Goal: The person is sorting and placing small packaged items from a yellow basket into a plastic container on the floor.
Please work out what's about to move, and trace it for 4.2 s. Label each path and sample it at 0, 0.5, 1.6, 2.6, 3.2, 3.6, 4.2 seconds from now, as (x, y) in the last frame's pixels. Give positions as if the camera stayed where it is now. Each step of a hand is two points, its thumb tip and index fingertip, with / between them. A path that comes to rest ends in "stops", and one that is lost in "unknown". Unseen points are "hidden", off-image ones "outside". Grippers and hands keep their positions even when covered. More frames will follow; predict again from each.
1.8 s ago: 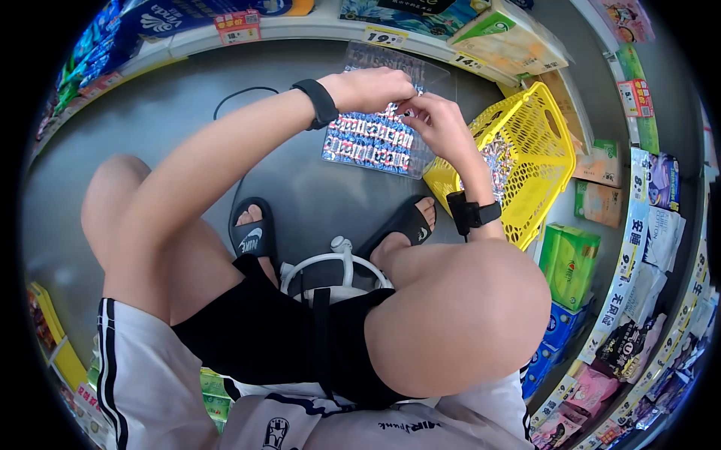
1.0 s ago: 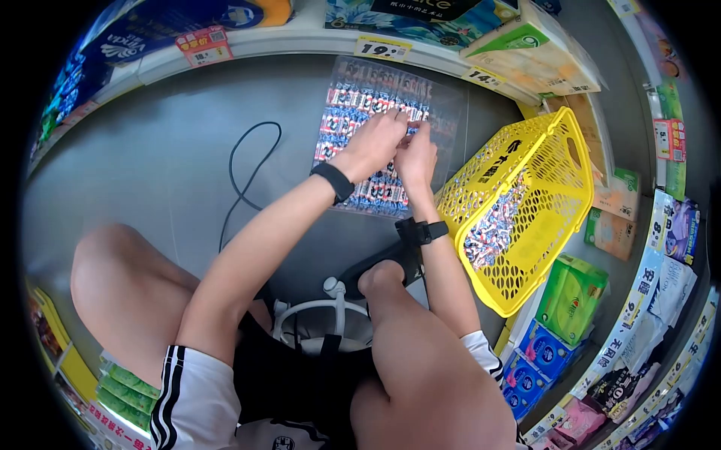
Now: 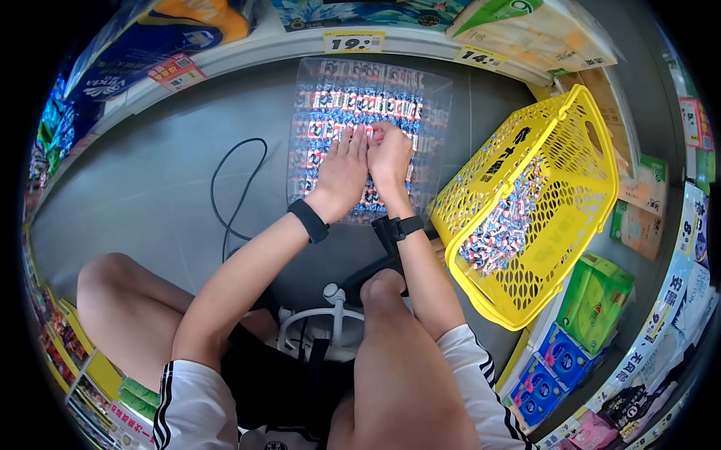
small bunch of blue-and-white wrapped candies: hidden hidden hidden hidden (508, 228) (508, 211) (508, 209)
left hand: (350, 169)/(361, 133) (351, 168)/(361, 132) (334, 182)/(342, 170) (476, 241)/(483, 233) (491, 228)/(497, 225) (485, 220)/(490, 213) (483, 227)/(486, 220)
right hand: (373, 137)/(375, 125) (376, 136)/(377, 127) (377, 196)/(363, 173) (517, 243)/(515, 229) (505, 232)/(506, 202) (505, 215)/(498, 190) (505, 216)/(501, 198)

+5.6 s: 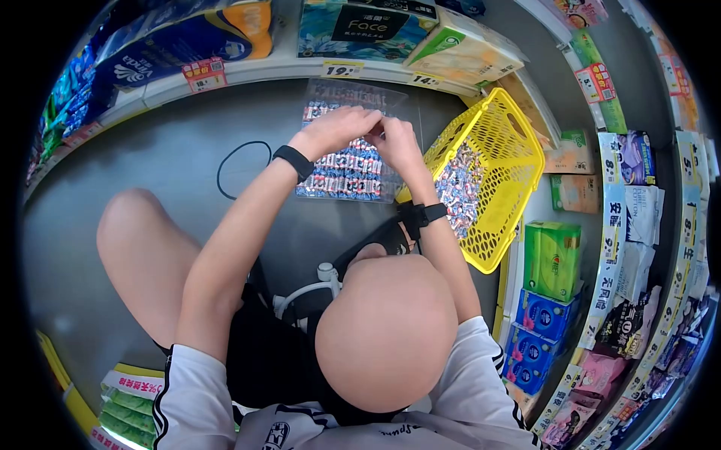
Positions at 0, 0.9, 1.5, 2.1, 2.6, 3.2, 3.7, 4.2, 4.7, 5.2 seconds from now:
small bunch of blue-and-white wrapped candies: (379, 127) (358, 138) (357, 140) (356, 140) (357, 137) (355, 135) hidden hidden hidden hidden
left hand: (358, 126)/(372, 118) (340, 151)/(348, 141) (340, 151)/(346, 141) (340, 151)/(346, 141) (337, 152)/(349, 138) (336, 154)/(347, 140) (340, 143)/(352, 137) (394, 131)/(400, 130) (464, 174)/(471, 175) (449, 196)/(448, 196)
right hand: (367, 132)/(372, 124) (359, 140)/(361, 137) (358, 142)/(359, 142) (355, 142)/(359, 147) (357, 137)/(361, 139) (358, 136)/(358, 133) (366, 129)/(367, 129) (391, 152)/(393, 157) (459, 191)/(457, 187) (463, 217)/(463, 203)

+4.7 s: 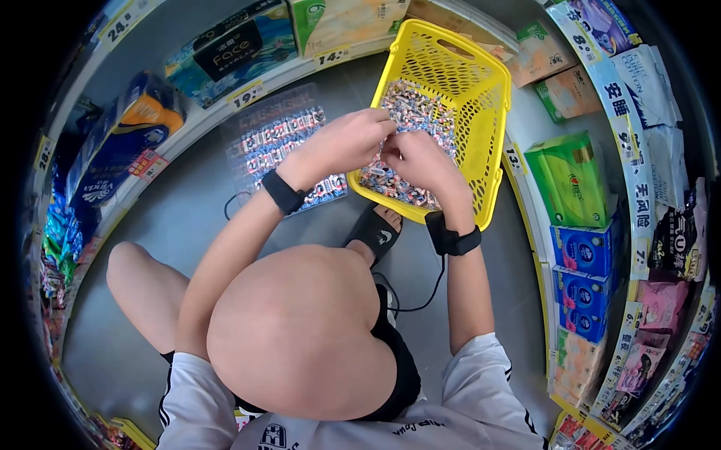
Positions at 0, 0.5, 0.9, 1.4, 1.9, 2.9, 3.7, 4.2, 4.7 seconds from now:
small bunch of blue-and-white wrapped candies: hidden (424, 164) (426, 159) (431, 156) (431, 151) (429, 160) (419, 131) (349, 125) (282, 127)
left hand: (375, 136)/(388, 132) (395, 162)/(397, 163) (410, 162)/(418, 159) (415, 164)/(419, 163) (410, 163)/(423, 163) (408, 175)/(421, 174) (404, 138)/(428, 127) (336, 129)/(352, 115) (270, 130)/(278, 121)
right hand: (389, 154)/(389, 151) (426, 177)/(423, 161) (427, 170)/(425, 158) (434, 168)/(428, 163) (428, 165)/(426, 162) (423, 172)/(425, 174) (423, 142)/(412, 135) (352, 132)/(357, 120) (283, 135)/(290, 124)

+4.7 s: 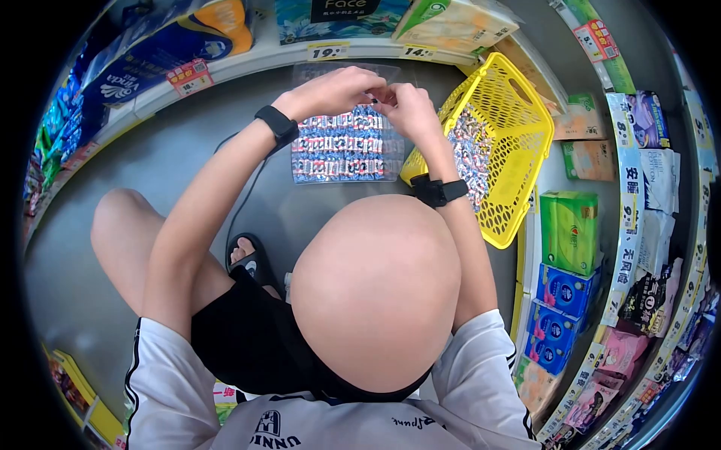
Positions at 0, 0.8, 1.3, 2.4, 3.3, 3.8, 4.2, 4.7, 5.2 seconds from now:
small bunch of blue-and-white wrapped candies: (379, 97) (358, 117) (356, 116) (356, 118) (357, 113) hidden hidden hidden hidden
left hand: (369, 94)/(381, 89) (337, 134)/(350, 114) (337, 135)/(352, 115) (339, 134)/(353, 114) (342, 133)/(353, 113) (371, 116)/(375, 106) (423, 123)/(433, 114) (445, 152)/(455, 140) (442, 157)/(455, 138)
right hand: (374, 104)/(381, 96) (357, 119)/(363, 123) (357, 117)/(360, 113) (358, 116)/(358, 117) (356, 121)/(359, 113) (377, 117)/(377, 97) (446, 127)/(445, 114) (506, 192)/(509, 184) (497, 198)/(502, 191)

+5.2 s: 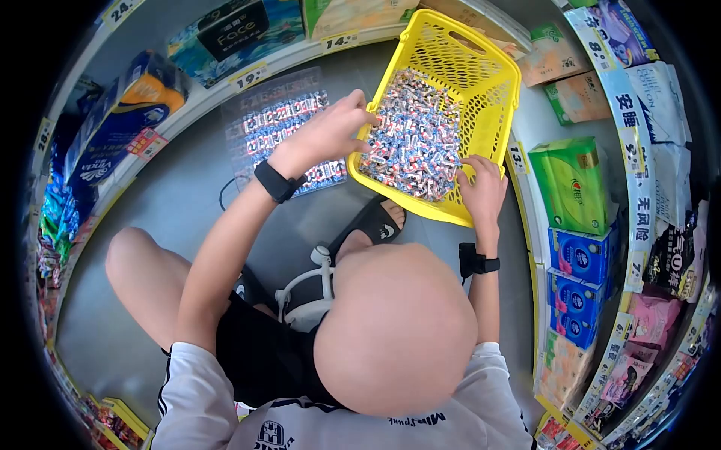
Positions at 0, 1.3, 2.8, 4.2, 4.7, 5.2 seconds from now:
small bunch of blue-and-white wrapped candies: hidden hidden (423, 142) (438, 122) (402, 112) (283, 141)
left hand: (366, 148)/(377, 122) (392, 144)/(394, 141) (407, 133)/(407, 134) (412, 120)/(414, 117) (365, 109)/(371, 101) (267, 134)/(280, 121)
right hand: (462, 170)/(465, 161) (460, 168)/(466, 159) (415, 151)/(422, 147) (421, 128)/(424, 123) (381, 119)/(388, 112) (286, 147)/(292, 142)

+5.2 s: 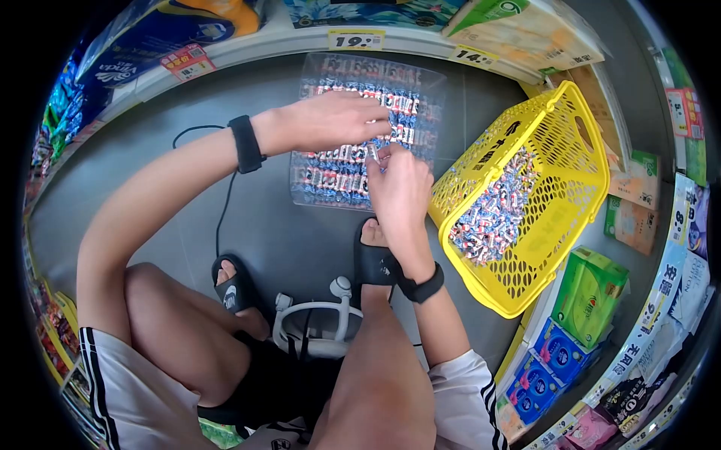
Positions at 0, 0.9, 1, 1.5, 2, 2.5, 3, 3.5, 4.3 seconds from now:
small bunch of blue-and-white wrapped candies: (375, 152) (384, 127) (384, 128) (384, 128) (388, 128) (383, 136) hidden hidden hidden
left hand: (360, 133)/(384, 126) (347, 148)/(375, 125) (348, 148)/(376, 128) (348, 146)/(374, 127) (355, 144)/(379, 130) (345, 149)/(376, 139) (369, 149)/(388, 137) (469, 197)/(485, 187) (493, 211)/(491, 206)
right hand: (377, 161)/(385, 158) (388, 131)/(394, 122) (388, 132)/(392, 121) (389, 134)/(392, 121) (391, 129)/(392, 124) (392, 141)/(391, 125) (395, 156)/(402, 129) (494, 207)/(502, 181) (497, 201)/(496, 188)

